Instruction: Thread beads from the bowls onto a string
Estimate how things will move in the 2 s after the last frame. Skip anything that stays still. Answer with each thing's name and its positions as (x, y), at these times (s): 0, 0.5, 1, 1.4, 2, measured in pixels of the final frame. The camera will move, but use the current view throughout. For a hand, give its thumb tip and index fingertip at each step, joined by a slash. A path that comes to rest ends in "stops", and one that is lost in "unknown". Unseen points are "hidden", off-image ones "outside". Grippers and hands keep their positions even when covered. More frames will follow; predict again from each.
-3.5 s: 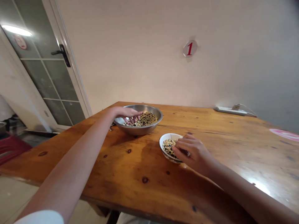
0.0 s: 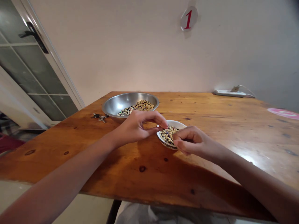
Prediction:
thin beading string: (173, 138) (170, 136) (166, 131) stops
right hand: (175, 145)/(190, 153) (171, 140)/(182, 150) (168, 133)/(168, 139) (168, 130)/(167, 133) (168, 132)/(163, 127)

